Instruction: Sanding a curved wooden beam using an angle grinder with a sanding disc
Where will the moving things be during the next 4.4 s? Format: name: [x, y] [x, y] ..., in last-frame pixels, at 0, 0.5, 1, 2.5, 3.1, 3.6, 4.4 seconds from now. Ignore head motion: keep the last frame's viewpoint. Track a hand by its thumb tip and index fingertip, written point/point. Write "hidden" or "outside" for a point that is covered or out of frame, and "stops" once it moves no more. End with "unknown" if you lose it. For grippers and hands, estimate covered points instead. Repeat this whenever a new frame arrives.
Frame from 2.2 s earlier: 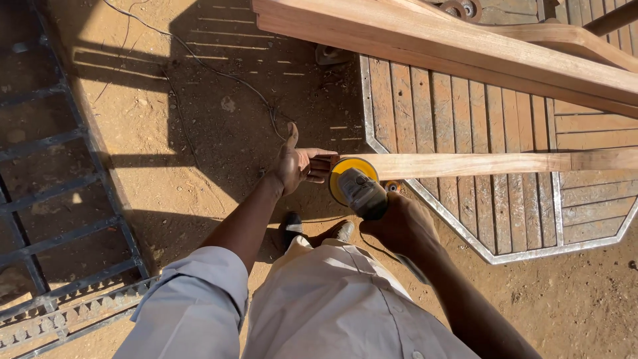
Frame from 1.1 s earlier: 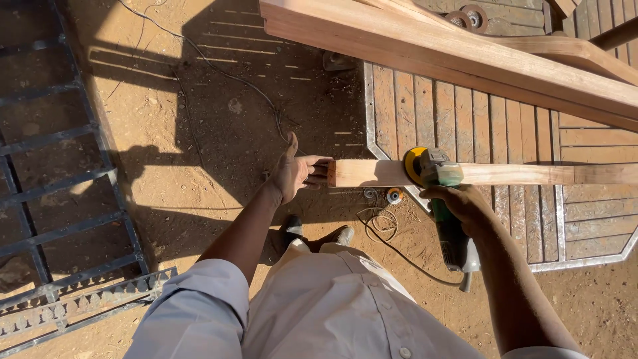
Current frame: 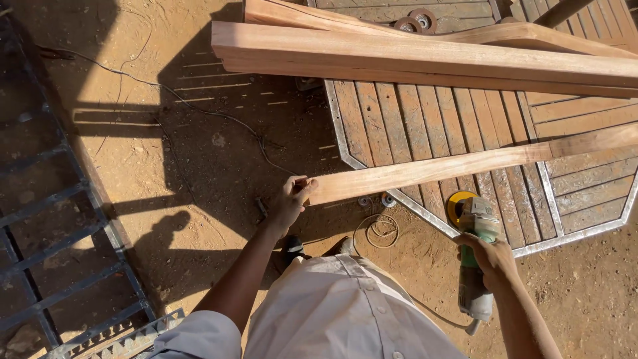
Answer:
angle grinder with yellow sanding disc: [477, 242] [481, 271] [549, 260] [477, 203] [569, 192] [478, 199] [555, 197]
long curved wooden beam with tapered end: [486, 161] [499, 161] [477, 161] [406, 196] [417, 191] [412, 193] [407, 192]
left hand: [313, 179]/[308, 180] [379, 189]/[359, 161] [413, 186]/[415, 157] [334, 224]/[333, 198] [359, 216]/[355, 189] [394, 211]/[393, 188] [389, 211]/[390, 186]
right hand: [452, 239]/[462, 245] [460, 270]/[469, 275] [527, 261]/[536, 268] [470, 213]/[475, 208] [547, 196]/[568, 202] [469, 205]/[475, 203] [539, 203]/[556, 207]

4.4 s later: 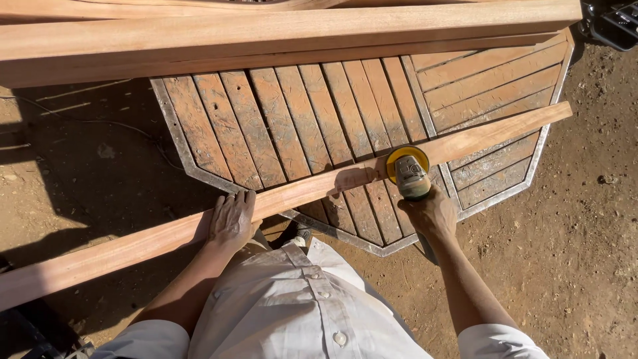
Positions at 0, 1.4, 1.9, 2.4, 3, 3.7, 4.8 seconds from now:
angle grinder with yellow sanding disc: [416, 191] [354, 210] [446, 185] [343, 208] [434, 183] [460, 174] [442, 178]
right hand: [397, 202]/[420, 201] [341, 223]/[364, 214] [423, 192]/[447, 196] [333, 224]/[352, 211] [411, 192]/[436, 193] [435, 180]/[457, 183] [418, 186]/[441, 188]

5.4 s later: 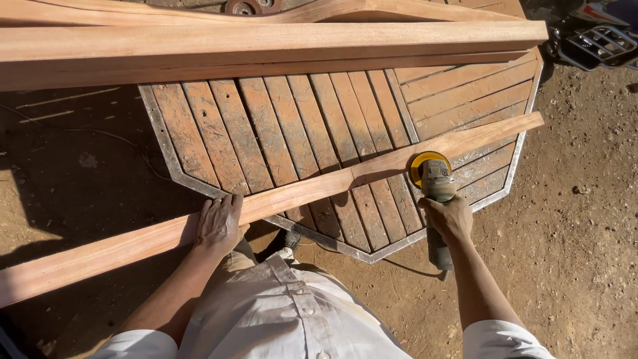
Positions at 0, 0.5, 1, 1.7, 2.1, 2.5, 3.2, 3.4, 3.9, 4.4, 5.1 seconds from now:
angle grinder with yellow sanding disc: [438, 197] [392, 210] [407, 222] [330, 223] [369, 213] [380, 205] [419, 195] [376, 194] [402, 193] [344, 202] [393, 188]
left hand: [244, 227]/[238, 204] [245, 228]/[238, 207] [245, 230]/[239, 206] [246, 231]/[239, 204] [241, 230]/[228, 209] [244, 228]/[231, 210] [242, 227]/[229, 209] [241, 226]/[229, 207] [240, 226]/[229, 204] [240, 228]/[229, 206] [253, 222]/[249, 191]
right hand: [416, 202]/[434, 206] [379, 219]/[400, 215] [392, 231]/[412, 228] [320, 238]/[332, 225] [354, 227]/[376, 221] [364, 217]/[387, 213] [396, 200]/[419, 203] [360, 208]/[384, 205] [382, 205]/[404, 206] [333, 215]/[352, 205] [375, 198]/[400, 198]

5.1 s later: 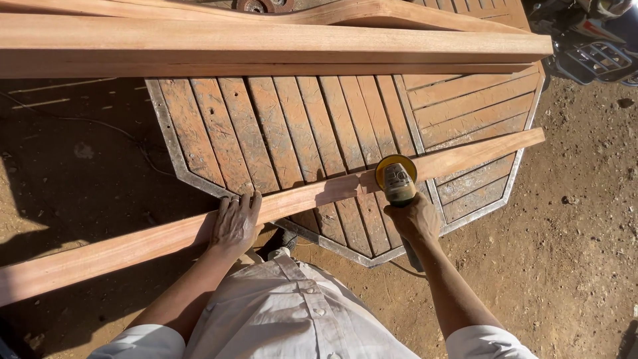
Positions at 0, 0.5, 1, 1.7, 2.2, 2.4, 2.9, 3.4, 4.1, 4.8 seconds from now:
angle grinder with yellow sanding disc: [402, 197] [411, 216] [351, 216] [376, 208] [293, 228] [370, 223] [328, 222] [357, 214] [312, 218] [422, 210]
left hand: [259, 224]/[257, 193] [264, 224]/[262, 195] [264, 223]/[262, 195] [250, 234]/[241, 196] [169, 253]/[143, 225] [170, 254]/[145, 224] [171, 249]/[146, 223] [172, 253]/[146, 223] [202, 241]/[183, 213] [210, 237]/[193, 212]
right hand: [384, 206]/[407, 207] [392, 223]/[414, 225] [339, 230]/[360, 223] [360, 222]/[379, 218] [292, 245]/[302, 231] [351, 233]/[368, 232] [322, 235]/[327, 230] [341, 230]/[354, 228] [303, 232]/[311, 224] [399, 218]/[424, 222]

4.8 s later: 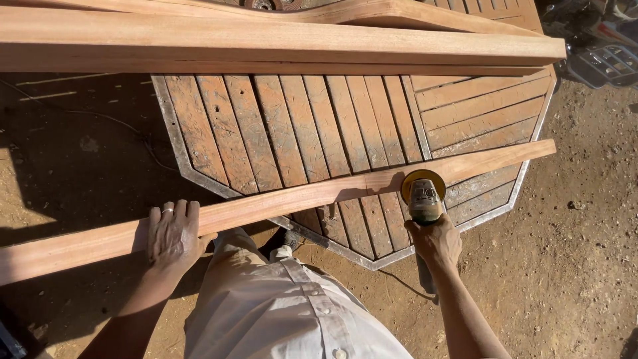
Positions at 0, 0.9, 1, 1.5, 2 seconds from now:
angle grinder with yellow sanding disc: [426, 213] [437, 216] [416, 212] [351, 209] [409, 214]
left hand: [212, 235]/[195, 209] [232, 228]/[224, 207] [233, 227]/[225, 204] [241, 225]/[237, 197] [244, 224]/[238, 197]
right hand: [402, 221]/[428, 226] [416, 218]/[437, 225] [397, 221]/[419, 224] [338, 224]/[360, 218] [392, 225]/[410, 222]

